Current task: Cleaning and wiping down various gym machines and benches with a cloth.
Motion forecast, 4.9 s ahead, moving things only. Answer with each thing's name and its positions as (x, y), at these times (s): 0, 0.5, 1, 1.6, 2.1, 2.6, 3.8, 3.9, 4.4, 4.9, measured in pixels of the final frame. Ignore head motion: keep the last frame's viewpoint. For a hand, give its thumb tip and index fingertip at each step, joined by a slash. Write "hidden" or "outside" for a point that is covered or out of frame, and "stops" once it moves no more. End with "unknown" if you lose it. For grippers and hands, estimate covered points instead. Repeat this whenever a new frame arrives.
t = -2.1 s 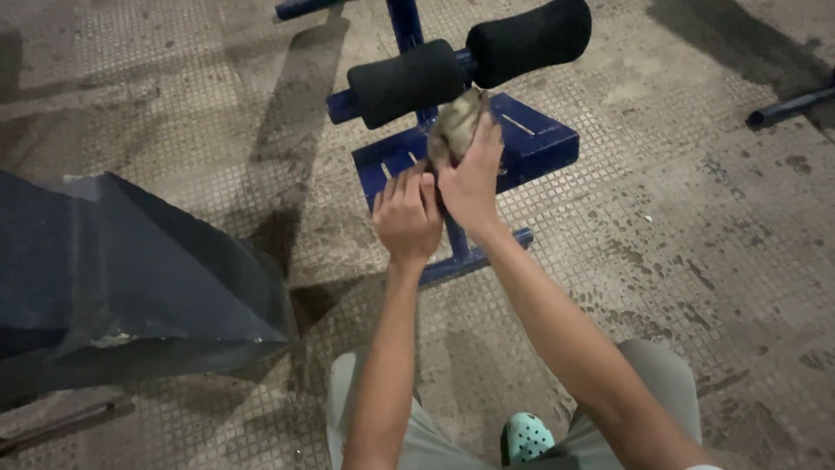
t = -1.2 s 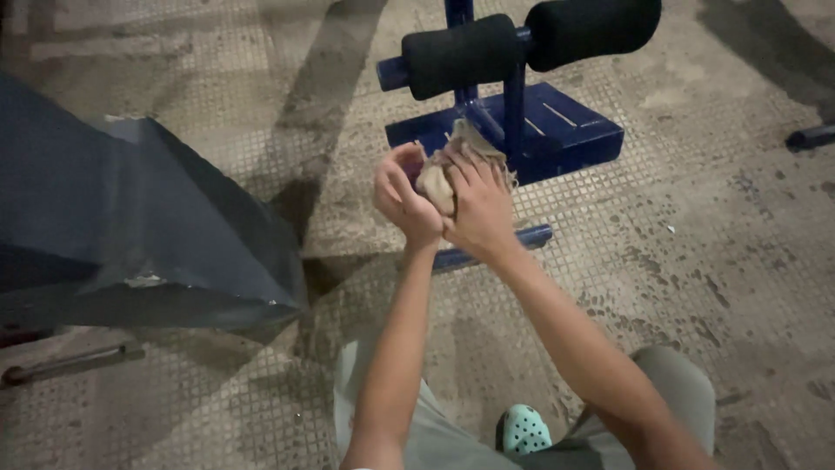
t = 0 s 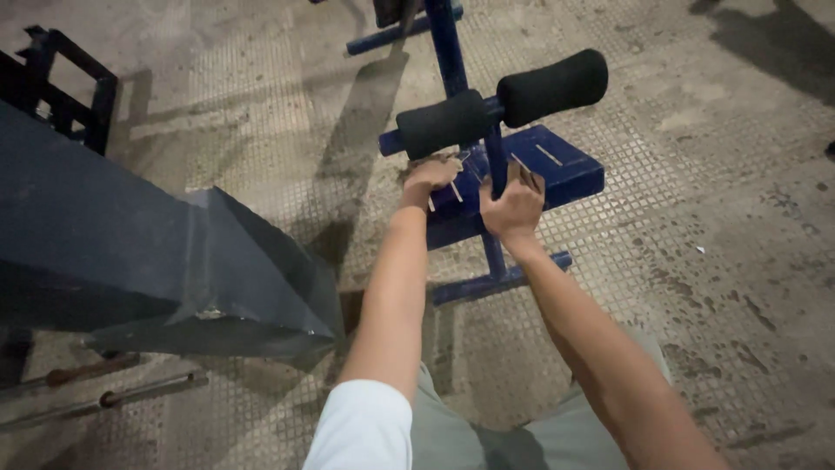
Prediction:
beige cleaning cloth: (440, 167) (441, 184) (449, 182) (427, 185) (433, 189) (429, 192) (539, 184) (541, 178) (497, 155) (535, 174)
left hand: (458, 168)/(447, 162) (450, 194)/(457, 180) (472, 182)/(466, 175) (439, 191)/(440, 179) (448, 185)/(443, 183) (444, 202)/(442, 195) (483, 187)/(461, 173) (485, 189)/(465, 176) (475, 187)/(441, 169) (477, 184)/(448, 166)
right hand: (488, 176)/(508, 159) (485, 177)/(513, 164) (482, 184)/(506, 168) (482, 180)/(502, 163) (486, 182)/(506, 167) (487, 184)/(506, 168) (538, 173)/(534, 169) (520, 177)/(521, 169) (497, 173)/(488, 161) (521, 186)/(516, 182)

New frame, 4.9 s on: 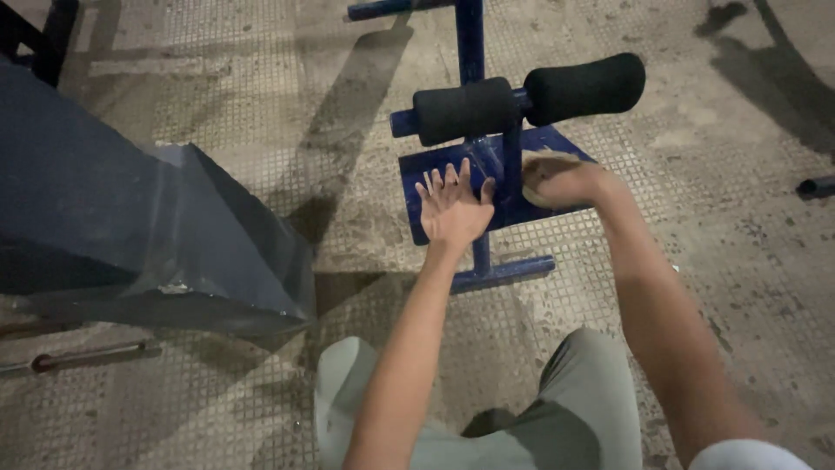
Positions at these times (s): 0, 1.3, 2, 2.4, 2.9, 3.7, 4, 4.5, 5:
beige cleaning cloth: (545, 176) (560, 161) (549, 166) (551, 145) (546, 145) (508, 205) (542, 194) (529, 194) (618, 26)
left hand: (491, 180)/(461, 156) (503, 183)/(470, 170) (501, 183)/(468, 171) (502, 180)/(469, 169) (498, 176)/(468, 163) (514, 171)/(473, 142) (524, 192)/(498, 157) (520, 181)/(503, 161) (505, 10)/outside
right hand: (530, 187)/(524, 182) (534, 165)/(550, 151) (527, 181)/(527, 168) (531, 150)/(529, 144) (532, 162)/(525, 153) (475, 216)/(500, 191) (522, 213)/(524, 188) (601, 161)/(542, 160) outside

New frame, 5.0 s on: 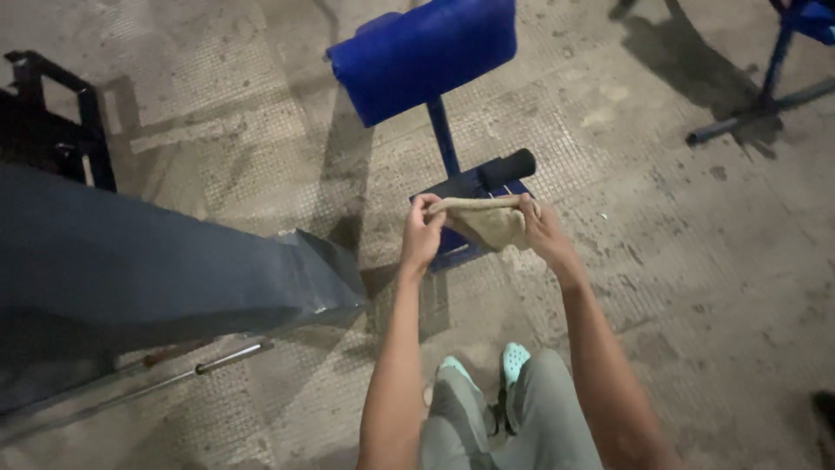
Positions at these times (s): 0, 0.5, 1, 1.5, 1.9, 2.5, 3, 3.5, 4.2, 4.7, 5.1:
beige cleaning cloth: (485, 219) (522, 171) (520, 142) (455, 128) (437, 89) (400, 113) (422, 99) (417, 55) (401, 26) (391, 18) (393, 39)
left hand: (447, 210)/(445, 203) (471, 149)/(473, 122) (470, 117)/(512, 118) (402, 92)/(443, 94) (370, 74)/(391, 81) (378, 79)/(366, 85) (375, 91)/(343, 74) (342, 58)/(341, 47) (331, 30)/(327, 32) (378, 17)/(360, 9) (379, 18)/(372, 45)
right hand: (522, 195)/(500, 201) (572, 195)/(578, 163) (544, 109)/(541, 90) (512, 85)/(490, 95) (496, 56)/(492, 35) (453, 78)/(445, 89) (482, 53)/(478, 48) (476, 19)/(475, 10) outside (396, 16)/outside (396, 29)/(403, 24)

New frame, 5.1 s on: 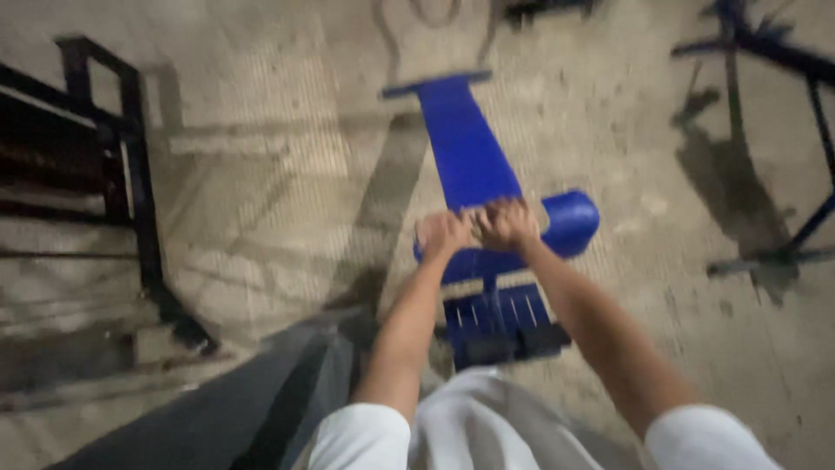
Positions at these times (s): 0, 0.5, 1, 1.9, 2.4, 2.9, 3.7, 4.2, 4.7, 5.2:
beige cleaning cloth: (472, 225) (474, 233) (475, 229) (471, 232) (474, 227) (472, 227) (479, 224) (494, 235) (542, 216) (547, 205)
left hand: (465, 207)/(451, 222) (463, 246)/(446, 221) (464, 218)/(456, 207) (461, 232)/(450, 215) (464, 209)/(451, 209) (462, 220)/(450, 206) (468, 202)/(456, 216) (491, 241)/(481, 217) (540, 208)/(533, 190) (546, 201)/(538, 192)
right hand: (477, 217)/(484, 206) (485, 240)/(493, 212) (478, 215)/(485, 201) (480, 228)/(485, 205) (475, 213)/(482, 199) (477, 218)/(483, 200) (480, 205)/(490, 206) (502, 238)/(506, 212) (555, 203)/(565, 185) (566, 197)/(583, 184)

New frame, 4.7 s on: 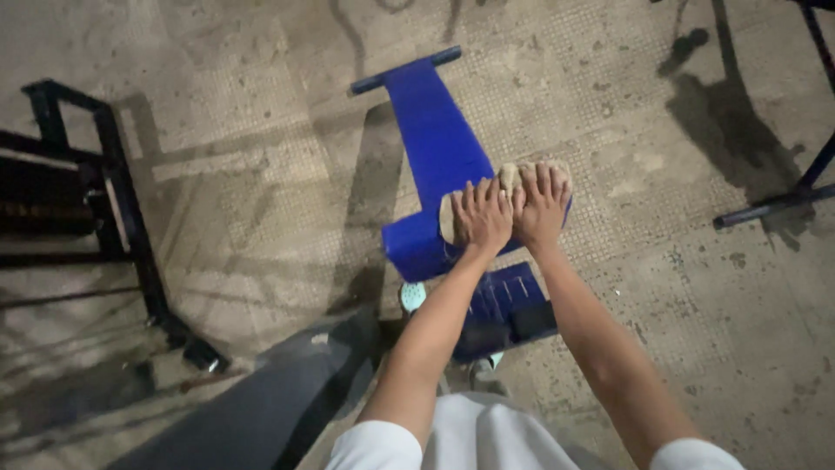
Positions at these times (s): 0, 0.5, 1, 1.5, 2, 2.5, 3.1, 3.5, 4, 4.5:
beige cleaning cloth: (506, 201) (511, 188) (464, 236) (422, 256) (515, 205) (492, 204) (450, 172) (454, 190) (454, 185) (451, 171)
left hand: (503, 193)/(495, 174) (509, 185)/(500, 176) (465, 251)/(474, 225) (429, 272)/(444, 252) (530, 208)/(532, 179) (488, 209)/(479, 187) (446, 182)/(439, 149) (456, 198)/(436, 176) (454, 189)/(428, 187) (440, 173)/(412, 175)
right hand: (517, 187)/(524, 165) (528, 178)/(545, 161) (478, 238)/(505, 233) (442, 266)/(453, 263) (542, 206)/(577, 200) (504, 187)/(513, 167) (464, 181)/(472, 150) (462, 191)/(474, 161) (452, 180)/(457, 176) (442, 172)/(448, 146)

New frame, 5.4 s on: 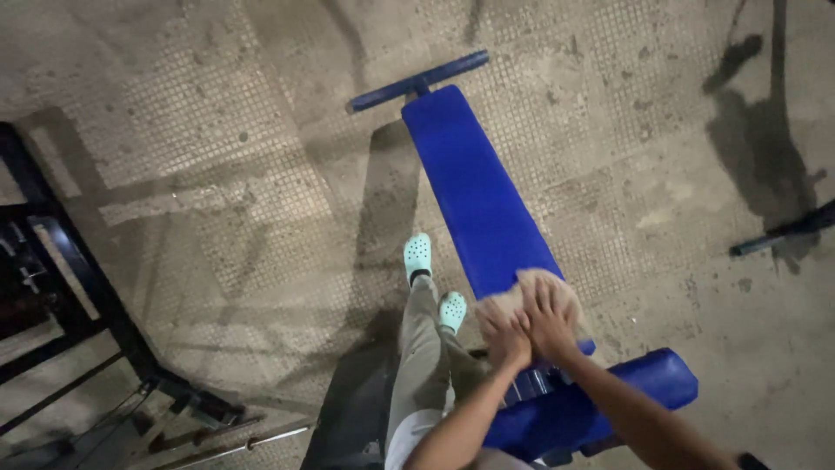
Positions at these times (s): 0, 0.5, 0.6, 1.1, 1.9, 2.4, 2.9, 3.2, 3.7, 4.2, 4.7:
beige cleaning cloth: (528, 308) (515, 273) (509, 254) (487, 206) (468, 158) (458, 130) (462, 129) (466, 145) (454, 130) (446, 106) (458, 137)
left hand: (513, 309)/(483, 295) (506, 271)/(476, 258) (502, 255)/(472, 242) (481, 206)/(457, 195) (459, 153)/(437, 146) (449, 126)/(428, 120) (451, 131)/(430, 125) (457, 147)/(436, 138) (449, 132)/(424, 128) (437, 107)/(416, 103) (451, 145)/(432, 136)
right hand: (511, 310)/(523, 277) (505, 270)/(523, 239) (500, 254)/(518, 225) (482, 202)/(497, 179) (461, 152)/(473, 131) (451, 119)/(466, 95) (452, 123)/(479, 101) (458, 140)/(487, 124) (453, 128)/(473, 112) (441, 100)/(460, 83) (452, 142)/(468, 123)

